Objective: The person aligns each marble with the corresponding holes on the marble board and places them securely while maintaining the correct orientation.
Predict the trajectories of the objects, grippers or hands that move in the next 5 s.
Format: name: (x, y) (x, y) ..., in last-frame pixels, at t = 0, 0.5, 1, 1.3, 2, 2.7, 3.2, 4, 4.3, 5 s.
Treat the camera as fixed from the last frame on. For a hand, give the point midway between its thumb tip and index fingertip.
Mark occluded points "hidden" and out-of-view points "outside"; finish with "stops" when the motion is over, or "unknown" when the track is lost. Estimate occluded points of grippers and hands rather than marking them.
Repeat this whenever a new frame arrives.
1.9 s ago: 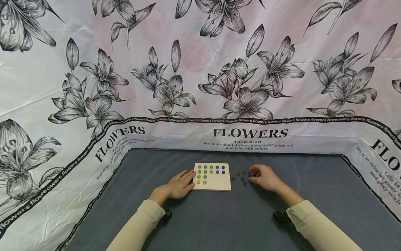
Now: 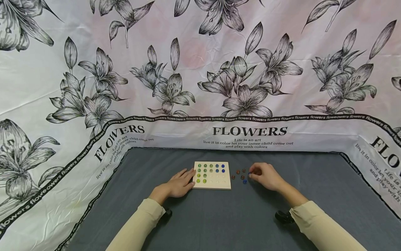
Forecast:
blue glass marble: (250, 173) (248, 173) (242, 173) (238, 173) (231, 172) (223, 172) (219, 172) (215, 174) stops
right hand: (251, 173) (249, 173) (244, 173) (241, 173) (232, 173) (225, 172) (221, 173) (217, 175) stops

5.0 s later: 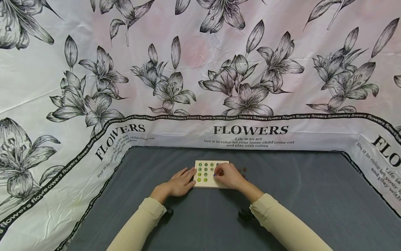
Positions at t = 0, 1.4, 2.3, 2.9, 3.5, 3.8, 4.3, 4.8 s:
right hand: (218, 175) (217, 173) (231, 174) (240, 174) (247, 172) (248, 174) (248, 179) (245, 179)

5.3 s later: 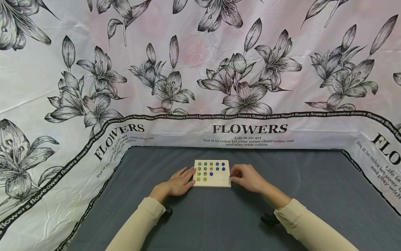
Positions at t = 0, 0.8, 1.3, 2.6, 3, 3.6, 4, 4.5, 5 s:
blue glass marble: (231, 176) (217, 175) (211, 177) stops
right hand: (233, 176) (219, 175) (213, 177) (215, 177) (221, 176) (240, 172) stops

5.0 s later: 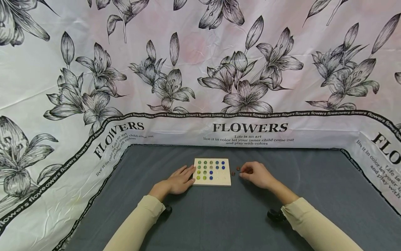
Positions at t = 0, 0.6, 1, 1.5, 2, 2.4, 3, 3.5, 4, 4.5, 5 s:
amber glass marble: (240, 172) (228, 171) (223, 169) (220, 170) (220, 169) (217, 171) stops
right hand: (242, 173) (230, 171) (225, 170) (222, 171) (222, 170) (220, 172) (221, 172) (236, 170) (247, 166) stops

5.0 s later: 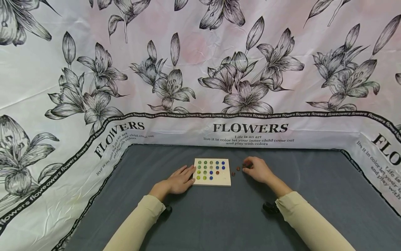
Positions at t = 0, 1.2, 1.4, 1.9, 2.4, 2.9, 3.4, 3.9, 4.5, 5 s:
amber glass marble: (244, 167) (240, 167) (238, 167) (234, 170) (226, 173) (219, 174) (218, 176) stops
right hand: (246, 166) (242, 168) (240, 168) (236, 171) (228, 174) (221, 176) (220, 176) (220, 177) (233, 173) (240, 167)

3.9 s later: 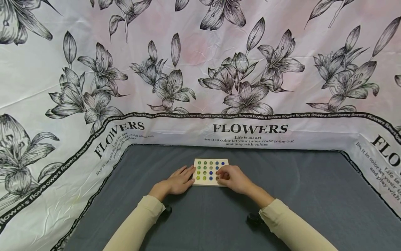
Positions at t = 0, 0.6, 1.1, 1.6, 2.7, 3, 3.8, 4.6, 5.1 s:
amber glass marble: (238, 169) (238, 169) (238, 169) (238, 169) (238, 168) (238, 169) (239, 169) (233, 170) (225, 172)
right hand: (220, 178) (233, 174) (240, 168) (241, 167) (240, 169) (241, 169) (242, 170) (235, 171) (228, 174)

